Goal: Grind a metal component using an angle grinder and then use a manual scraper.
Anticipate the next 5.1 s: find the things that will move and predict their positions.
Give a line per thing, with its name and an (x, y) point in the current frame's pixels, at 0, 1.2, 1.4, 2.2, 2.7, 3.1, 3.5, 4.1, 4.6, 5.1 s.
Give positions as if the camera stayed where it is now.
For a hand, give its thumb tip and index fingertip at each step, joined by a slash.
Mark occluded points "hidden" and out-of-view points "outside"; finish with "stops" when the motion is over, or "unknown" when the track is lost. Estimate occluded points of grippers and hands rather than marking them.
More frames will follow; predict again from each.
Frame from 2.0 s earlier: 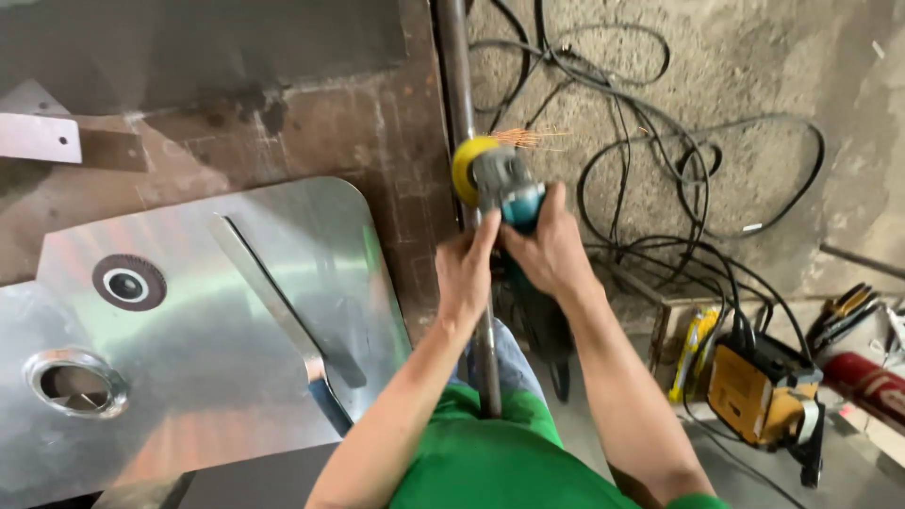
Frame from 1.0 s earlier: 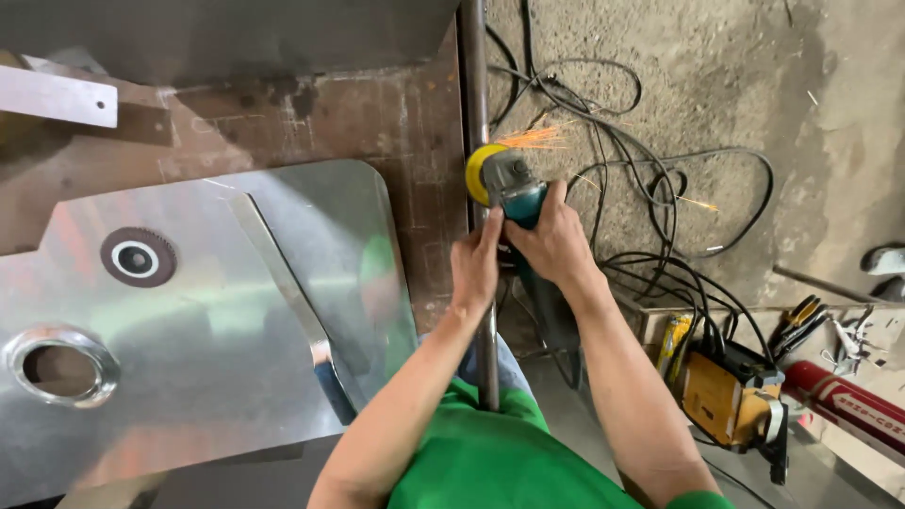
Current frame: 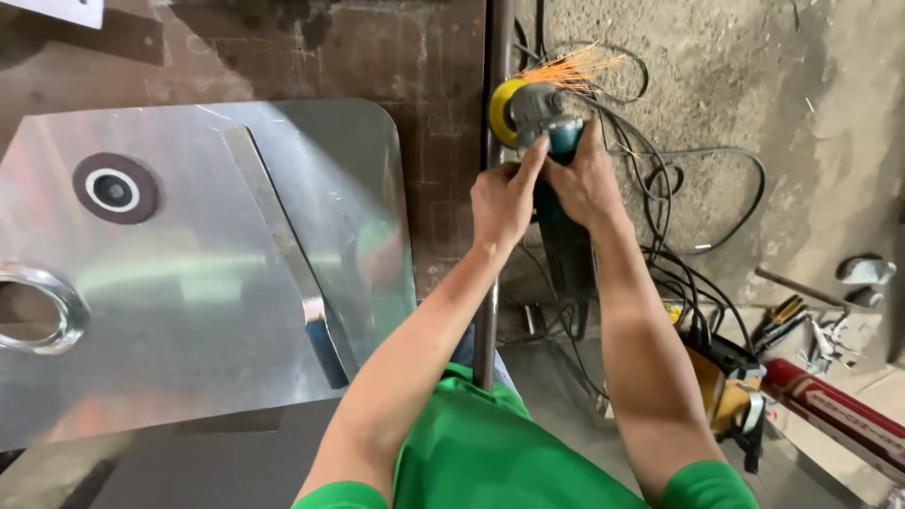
teal angle grinder with yellow disc: (557, 173) (559, 176) (551, 198) (536, 273) (537, 222) (536, 317) (539, 295) (538, 284) (539, 282) (544, 280)
left hand: (540, 152)/(529, 198) (549, 155)/(528, 204) (541, 176)/(519, 217) (520, 262)/(511, 278) (514, 208)/(503, 243) (518, 306)/(508, 328) (519, 276)/(509, 299) (521, 266)/(505, 294) (535, 260)/(512, 287) (532, 262)/(512, 279)
right hand: (535, 159)/(577, 141) (541, 162)/(573, 153) (533, 183)/(570, 171) (519, 260)/(550, 239) (521, 211)/(560, 185) (513, 312)/(556, 282) (513, 282)/(555, 256) (518, 271)/(558, 237) (531, 254)/(543, 236) (536, 243)/(542, 238)

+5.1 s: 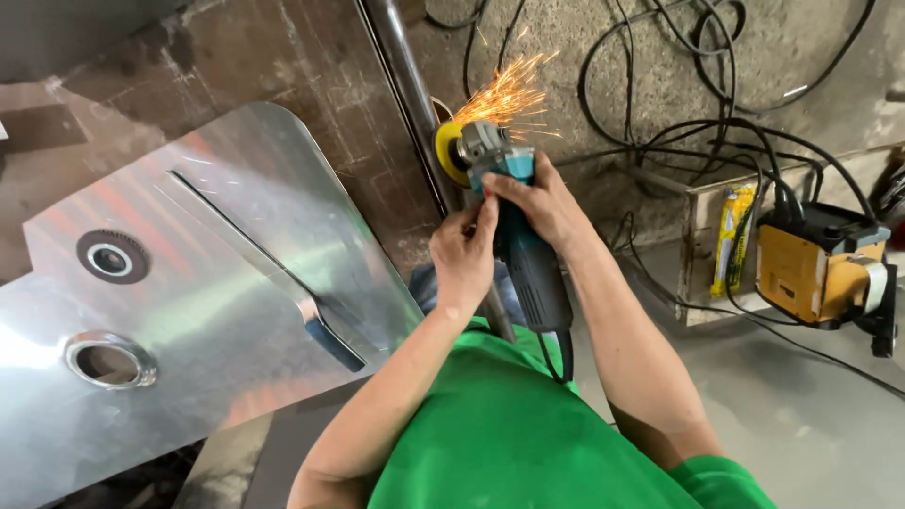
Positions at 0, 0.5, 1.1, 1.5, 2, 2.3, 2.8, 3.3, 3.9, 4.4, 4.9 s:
teal angle grinder with yellow disc: (518, 216) (522, 217) (520, 215) (526, 212) (520, 208) (522, 213) (534, 224) (529, 211) (536, 220) (529, 208) (517, 190)
left hand: (492, 203)/(486, 224) (500, 208)/(491, 220) (500, 204)/(494, 212) (503, 202)/(496, 211) (501, 196)/(493, 211) (504, 192)/(492, 209) (518, 214)/(507, 226) (509, 208)/(500, 221) (512, 211)/(506, 216) (512, 194)/(500, 209) (510, 176)/(494, 197)
right hand: (492, 180)/(510, 170) (499, 184)/(513, 174) (500, 180)/(525, 171) (501, 176)/(528, 171) (497, 176)/(523, 171) (502, 166)/(511, 156) (511, 192)/(524, 183) (503, 183)/(519, 173) (507, 190)/(530, 182) (510, 171)/(517, 167) (504, 148)/(505, 155)

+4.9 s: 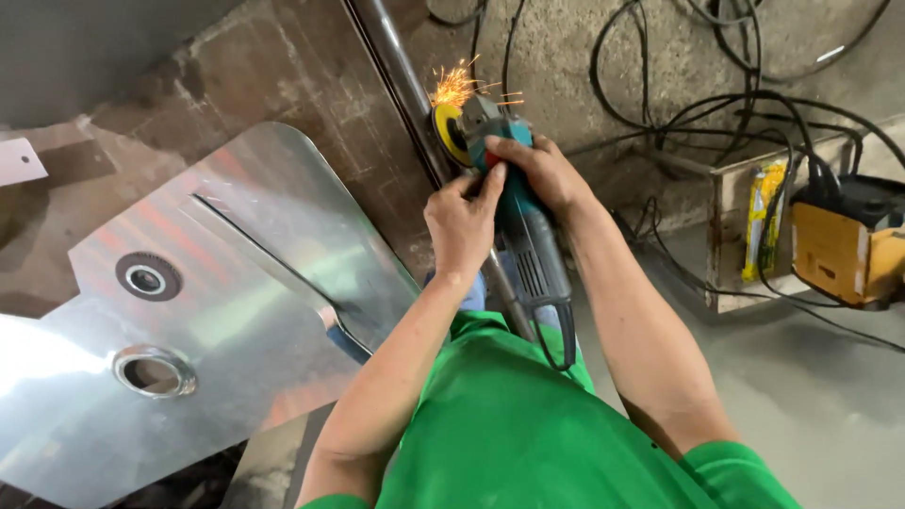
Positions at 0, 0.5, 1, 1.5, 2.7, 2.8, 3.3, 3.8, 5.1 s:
teal angle grinder with yellow disc: (515, 187) (516, 218) (508, 212) (510, 197) (484, 204) (479, 186) (554, 333) (516, 270) (563, 356)
left hand: (504, 173)/(492, 194) (490, 222)/(484, 222) (486, 212)/(479, 214) (494, 200)/(488, 205) (448, 191)/(459, 223) (442, 179)/(458, 209) (523, 317)/(530, 335) (477, 259)/(494, 277) (529, 348)/(551, 359)
right hand: (498, 145)/(504, 151) (482, 197)/(518, 180) (482, 185)/(501, 165) (489, 168)/(509, 163) (460, 190)/(499, 161) (454, 177)/(495, 144) (525, 319)/(561, 289) (489, 262)/(526, 223) (538, 356)/(562, 313)

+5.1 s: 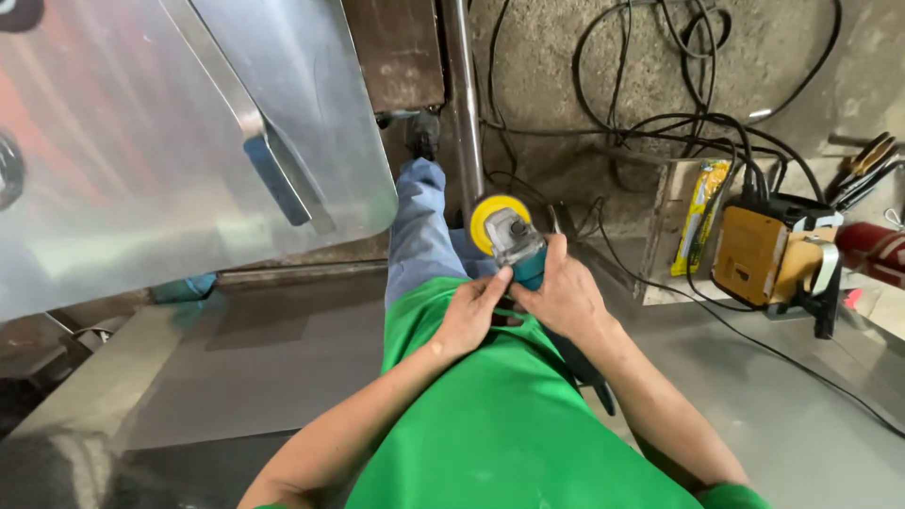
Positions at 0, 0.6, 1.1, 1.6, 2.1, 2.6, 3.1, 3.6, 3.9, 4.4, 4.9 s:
teal angle grinder with yellow disc: (537, 287) (525, 249) (523, 141) (522, 108) (525, 148) (525, 148) (539, 241) (539, 240) (539, 151) (530, 197) (520, 346)
left hand: (504, 273)/(521, 294) (491, 235)/(497, 259) (489, 137)/(481, 180) (493, 89)/(482, 135) (501, 110)/(485, 156) (503, 107)/(485, 144) (521, 200)/(502, 240) (531, 205)/(505, 243) (529, 115)/(496, 157) (525, 151)/(487, 190) (523, 311)/(499, 333)
right hand: (513, 281)/(546, 239) (499, 239)/(537, 200) (499, 143)/(547, 95) (496, 106)/(537, 73) (501, 137)/(545, 105) (502, 139)/(538, 110) (517, 224)/(549, 203) (518, 221)/(545, 204) (520, 131)/(544, 111) (516, 168)/(538, 153) (509, 316)/(538, 316)

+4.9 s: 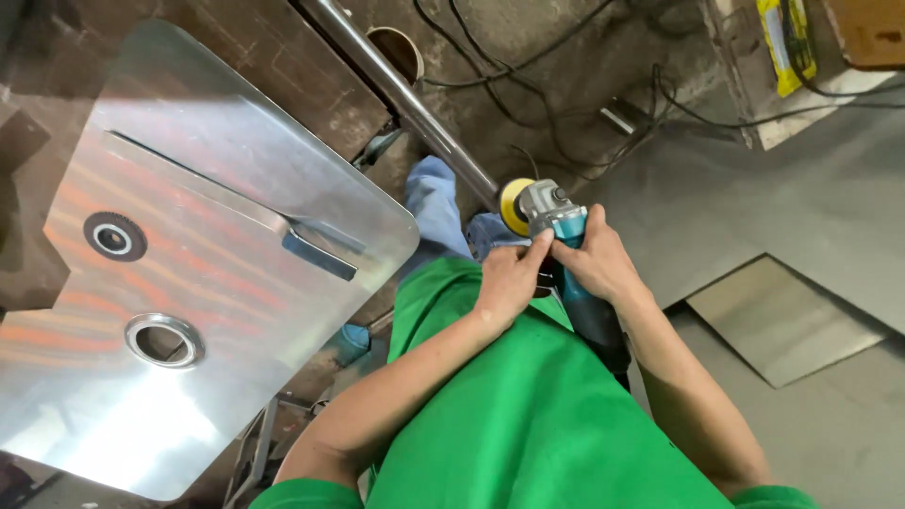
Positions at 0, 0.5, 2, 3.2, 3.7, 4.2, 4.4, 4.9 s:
teal angle grinder with yellow disc: (573, 263) (542, 253) (517, 232) (441, 111) outside (546, 252) (542, 227) (407, 32)
left hand: (546, 231)/(545, 263) (512, 226)/(513, 256) (489, 210)/(498, 247) (396, 77)/(407, 136) outside/(350, 52) (517, 213)/(518, 254) (514, 196)/(507, 235) outside/(357, 74)
right hand: (548, 242)/(583, 225) (513, 231)/(555, 213) (493, 220)/(531, 194) (413, 96)/(453, 62) (340, 2)/outside (524, 226)/(565, 208) (516, 203)/(560, 193) (377, 19)/outside

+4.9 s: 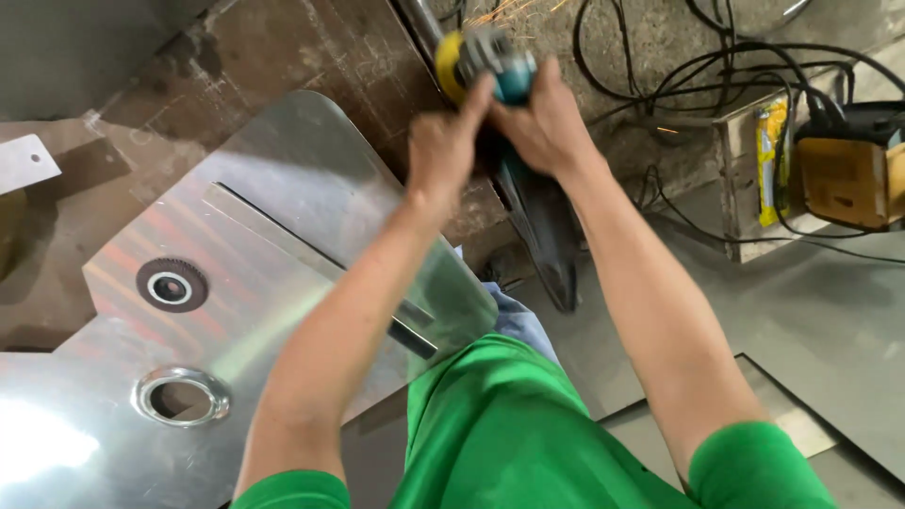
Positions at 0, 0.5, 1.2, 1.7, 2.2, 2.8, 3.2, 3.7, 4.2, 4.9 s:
teal angle grinder with yellow disc: (520, 120) (591, 276) (591, 317) (474, 89) (568, 235) (579, 255) (483, 56) (581, 245) (570, 225) (500, 169)
left hand: (488, 87)/(464, 149) (572, 244)/(548, 277) (568, 298)/(571, 320) (435, 67)/(441, 114) (545, 209)/(527, 234) (554, 230)/(538, 268) (450, 23)/(435, 94) (561, 212)/(550, 260) (555, 190)/(544, 233) (548, 215)/(530, 207)
right hand: (490, 101)/(535, 75) (564, 250)/(602, 233) (564, 306)/(605, 282) (450, 86)/(481, 19) (538, 217)/(577, 179) (548, 233)/(573, 215) (451, 36)/(474, 16) (553, 217)/(549, 201) (541, 194)/(535, 182) (491, 121)/(469, 113)

